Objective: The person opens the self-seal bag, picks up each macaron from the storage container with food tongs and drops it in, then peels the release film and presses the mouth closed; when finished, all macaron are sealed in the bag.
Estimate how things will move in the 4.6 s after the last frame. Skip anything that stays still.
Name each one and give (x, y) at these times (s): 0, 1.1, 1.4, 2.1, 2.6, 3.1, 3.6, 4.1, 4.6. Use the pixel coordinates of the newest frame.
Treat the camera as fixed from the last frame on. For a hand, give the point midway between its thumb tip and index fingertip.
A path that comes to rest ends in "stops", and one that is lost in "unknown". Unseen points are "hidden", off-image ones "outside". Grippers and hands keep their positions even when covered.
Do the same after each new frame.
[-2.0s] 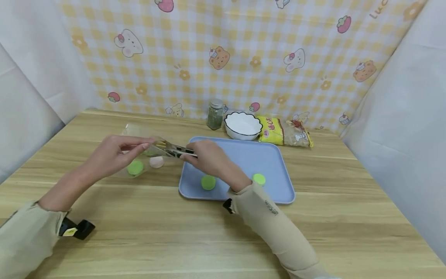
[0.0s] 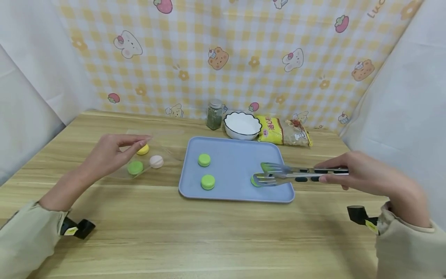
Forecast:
metal food tongs: (303, 174) (293, 164) (277, 158) (235, 147) (208, 147) (186, 145) (178, 142) (178, 145) (198, 144)
green macaron: (257, 181) (251, 164) (235, 157) (199, 148) (176, 149) (154, 145) (154, 142) (155, 146) (155, 148)
right hand: (316, 175) (304, 168) (288, 161) (246, 148) (219, 147) (196, 146) (185, 142) (186, 146) (211, 145)

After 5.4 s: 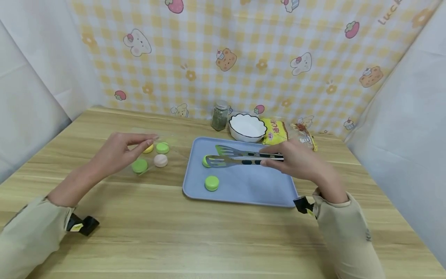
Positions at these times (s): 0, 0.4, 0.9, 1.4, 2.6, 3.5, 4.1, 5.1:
metal food tongs: (246, 158) (241, 159) (239, 160) (240, 156) (205, 148) (179, 150) (172, 149) (169, 150)
green macaron: (208, 161) (208, 161) (209, 160) (209, 155) (172, 148) (150, 149) hidden hidden
right hand: (258, 159) (253, 161) (249, 164) (251, 160) (215, 151) (186, 152) (171, 152) (172, 159)

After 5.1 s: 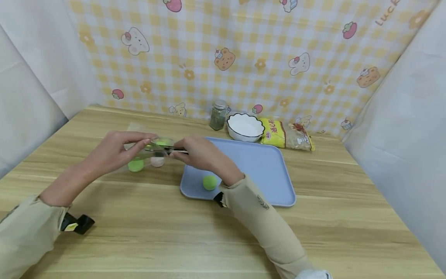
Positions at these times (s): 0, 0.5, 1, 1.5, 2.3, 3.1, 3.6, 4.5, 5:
metal food tongs: (167, 150) (198, 153) (249, 162) (256, 174) (249, 181) (251, 170) (233, 158) (203, 151) (203, 148)
green macaron: (209, 183) (209, 183) (209, 183) (209, 183) (210, 183) (209, 167) (194, 155) (171, 151) (175, 152)
right hand: (170, 158) (210, 157) (266, 166) (272, 176) (262, 182) (264, 173) (244, 161) (212, 154) (213, 151)

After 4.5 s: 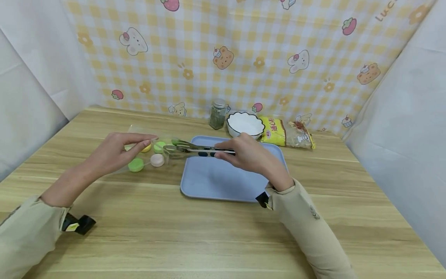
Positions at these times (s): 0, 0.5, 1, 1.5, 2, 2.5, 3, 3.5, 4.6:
metal food tongs: (202, 150) (201, 148) (202, 148) (203, 150) (201, 150) (202, 153) (268, 155) (328, 149) (327, 169)
right hand: (211, 153) (212, 150) (211, 150) (208, 152) (208, 152) (211, 155) (281, 160) (341, 152) (332, 178)

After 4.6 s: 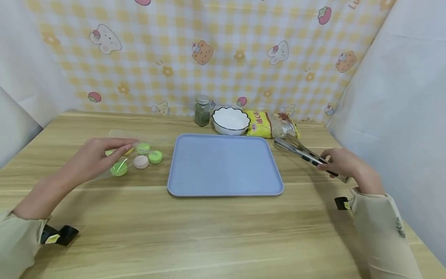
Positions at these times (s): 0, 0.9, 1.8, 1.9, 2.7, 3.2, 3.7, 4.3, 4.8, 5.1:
clear self-seal bag: (132, 155) (129, 155) (130, 154) (130, 154) (130, 152) (131, 152) (141, 137) (202, 159) (230, 171) (230, 171)
green macaron: (143, 148) (143, 148) (143, 148) (143, 148) (143, 148) (143, 148) (146, 139) (196, 186) (227, 198) (228, 199)
green macaron: (110, 153) (110, 153) (110, 153) (110, 153) hidden hidden hidden (213, 189) (250, 202) (249, 204)
green macaron: (155, 157) (155, 157) (155, 157) (155, 157) (155, 157) (155, 157) (145, 157) (179, 198) (215, 209) (215, 209)
green macaron: (118, 168) (118, 168) (118, 168) (118, 168) hidden hidden (129, 158) (161, 195) (200, 205) (199, 206)
yellow macaron: (129, 151) (129, 151) (129, 151) (129, 151) (129, 151) (129, 151) (158, 151) (200, 198) (235, 208) (235, 210)
pale pink macaron: (141, 162) (141, 162) (141, 162) (141, 162) (141, 162) (141, 162) (144, 148) (178, 185) (213, 197) (213, 198)
left hand: (131, 145) (130, 146) (133, 147) (130, 147) (132, 177) (130, 169) (102, 137) (145, 135) (183, 151) (192, 143)
right hand: (317, 166) (308, 158) (152, 136) (151, 137) (162, 141) (160, 133) (171, 96) (250, 129) (271, 146) (272, 146)

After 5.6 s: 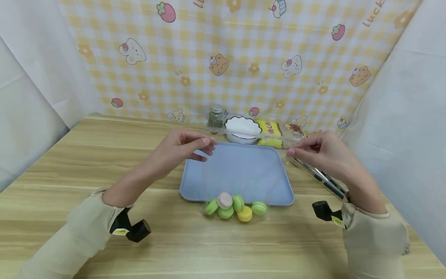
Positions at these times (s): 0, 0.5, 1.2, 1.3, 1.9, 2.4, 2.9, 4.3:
clear self-seal bag: (240, 175) (237, 176) (228, 186) (228, 186) (228, 187) (227, 187) (228, 184) (233, 178)
left hand: (210, 143) (212, 143) (216, 161) (215, 161) (216, 163) (214, 161) (213, 158) (203, 151)
right hand: (288, 153) (239, 152) (216, 156) (216, 157) (220, 159) (223, 155) (233, 145) (266, 133)

